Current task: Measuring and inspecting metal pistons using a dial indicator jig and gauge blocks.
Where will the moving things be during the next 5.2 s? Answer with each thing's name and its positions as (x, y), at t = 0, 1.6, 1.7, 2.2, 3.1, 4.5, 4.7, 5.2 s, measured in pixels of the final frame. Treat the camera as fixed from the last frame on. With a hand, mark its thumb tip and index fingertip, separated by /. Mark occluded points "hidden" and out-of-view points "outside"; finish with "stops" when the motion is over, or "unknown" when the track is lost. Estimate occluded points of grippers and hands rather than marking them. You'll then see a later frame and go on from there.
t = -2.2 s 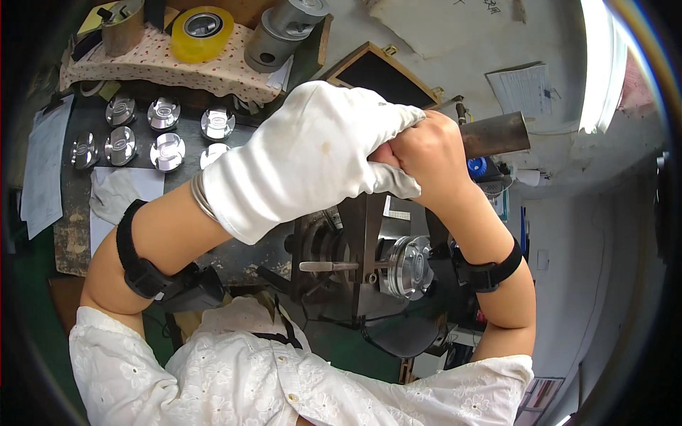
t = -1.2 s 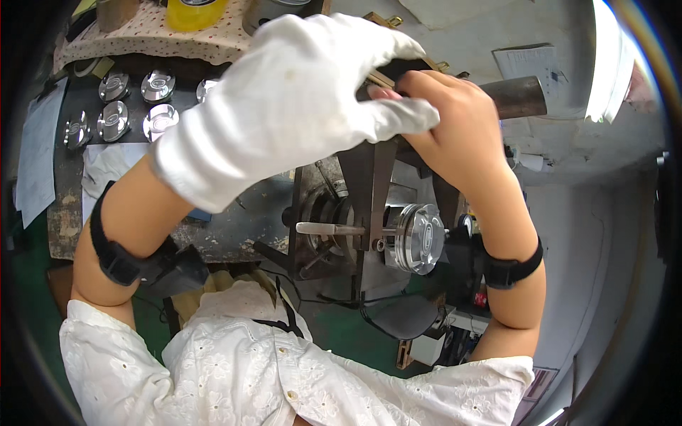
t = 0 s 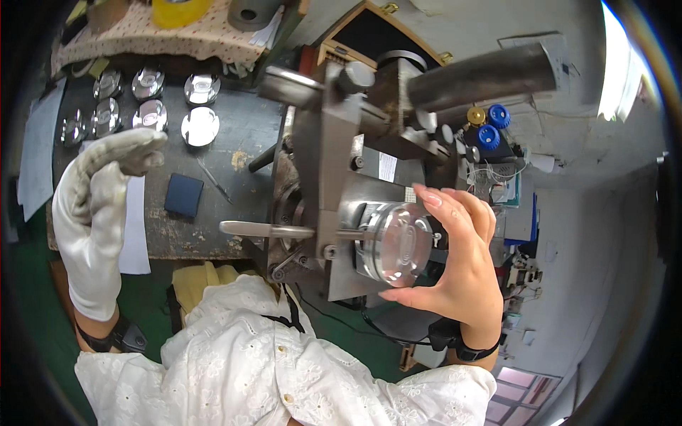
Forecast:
shiny metal piston: (395, 244) (370, 240) (373, 241) (396, 306) (104, 175) (99, 179) stops
small dark blue box: (183, 195) (183, 195) (183, 195) (183, 195) (183, 195) (189, 192) (183, 189) (183, 93)
left hand: (120, 182)/(138, 137) (338, 278)/(398, 192) (346, 281)/(396, 193) (371, 317)/(414, 260) (115, 186)/(93, 161) (198, 206)/(167, 189) (194, 201)/(162, 178) (193, 114)/(167, 82)
right hand: (396, 288)/(420, 200) (376, 342)/(355, 330) (380, 340)/(359, 328) (376, 338)/(362, 326) (279, 295)/(287, 290) (319, 289)/(319, 297) (326, 284)/(328, 291) (290, 295)/(291, 301)

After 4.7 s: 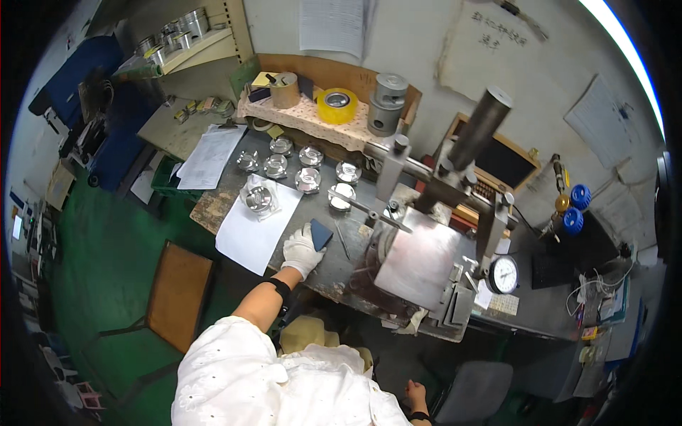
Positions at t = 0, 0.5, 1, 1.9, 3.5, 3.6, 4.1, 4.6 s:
small dark blue box: (320, 234) (339, 170) hidden hidden hidden hidden hidden hidden
printed inspection sheet: (209, 159) (209, 159) (209, 159) (209, 159) (262, 231) (266, 235) (283, 226) (287, 221)
left hand: (325, 249)/(308, 223) (342, 187)/(328, 160) (342, 154)/(340, 157) (284, 199)/(275, 185) (231, 261)/(239, 254) (237, 215)/(244, 199) (256, 197)/(263, 195) (259, 198)/(266, 196)
right hand: (407, 381)/(405, 388) (368, 375)/(365, 382) (335, 393)/(342, 401) (363, 369)/(374, 364) (284, 233)/(283, 233) (295, 241)/(292, 239) (315, 245)/(313, 239) (321, 250)/(318, 243)

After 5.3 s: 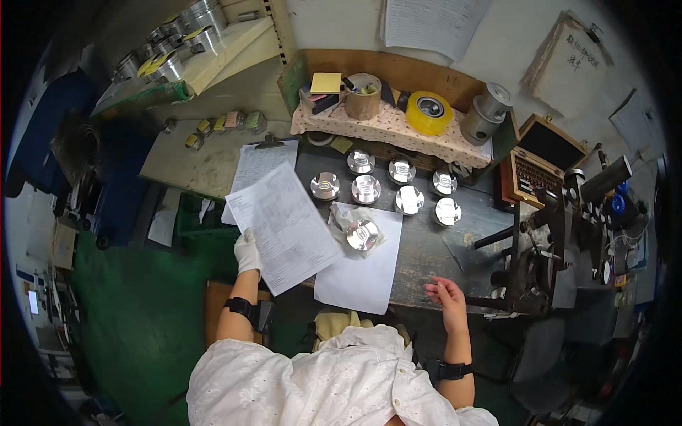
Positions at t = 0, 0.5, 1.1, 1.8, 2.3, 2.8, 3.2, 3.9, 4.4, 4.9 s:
printed inspection sheet: (283, 227) (292, 231) (318, 229) stops
long steel gauge block: hidden hidden hidden (546, 264) (533, 261) (558, 263) (555, 268) (533, 196) (536, 196) (540, 196)
left hand: (246, 228)/(254, 229) (274, 221)/(248, 213) (454, 346)/(449, 344) (525, 338)/(517, 338) (536, 318)/(531, 317) (553, 258)/(546, 254) (550, 258)/(541, 259) (540, 271)/(537, 261) (544, 270)/(541, 262) (536, 262)/(533, 261)
right hand: (440, 284)/(434, 280) (425, 309)/(419, 306) (469, 346)/(464, 346) (546, 287)/(544, 287) (531, 268)/(533, 265) (556, 262)/(554, 263) (551, 264)/(550, 269) (536, 194)/(536, 191) (529, 192)/(525, 192) (549, 253)/(542, 254)

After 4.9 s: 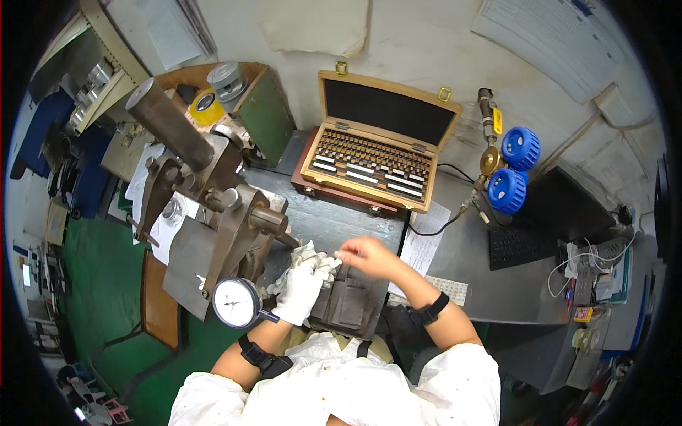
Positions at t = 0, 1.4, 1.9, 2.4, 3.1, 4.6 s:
thin steel gauge block: (338, 256) (374, 156) (394, 156) (422, 166) hidden hidden
left hand: (325, 265)/(330, 262) (360, 264)/(351, 246) stops
right hand: (337, 256)/(340, 256) (371, 155)/(378, 161) (393, 153)/(397, 160) (424, 164)/(425, 170) (429, 179)/(429, 186) (409, 170)/(413, 176)

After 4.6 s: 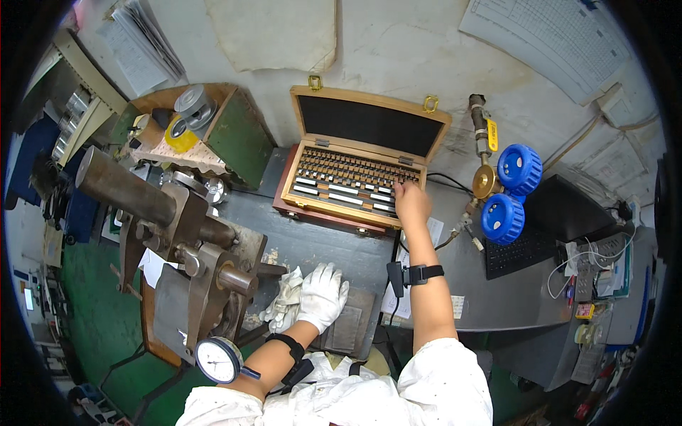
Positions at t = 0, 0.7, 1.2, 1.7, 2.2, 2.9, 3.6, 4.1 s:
medium steel gauge block: (344, 190) (344, 190) (344, 190) (344, 190) (344, 190) (344, 190) (345, 190) (355, 253)
right hand: (397, 185)/(401, 190) (346, 225)/(358, 198) (369, 220)/(394, 197) (365, 234)/(389, 209) (364, 233)/(386, 207) (348, 197)/(353, 183) (354, 192)/(361, 192) (362, 253)/(361, 257)

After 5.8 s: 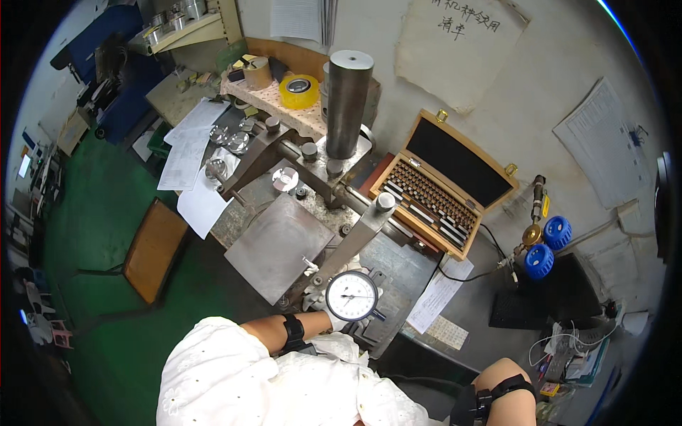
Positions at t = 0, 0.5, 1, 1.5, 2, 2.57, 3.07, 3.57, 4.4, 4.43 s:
small steel gauge block: hidden hidden hidden hidden hidden (411, 191) (418, 196) (363, 297) hidden hidden
left hand: (367, 272)/(369, 284) (350, 282)/(351, 296) (364, 295)/(363, 309) (365, 301)/(364, 316) (365, 303)/(364, 318) (363, 303)/(363, 317) (366, 307)/(365, 313) (360, 305)/(360, 300) (364, 311)/(360, 294) (365, 311)/(361, 296)

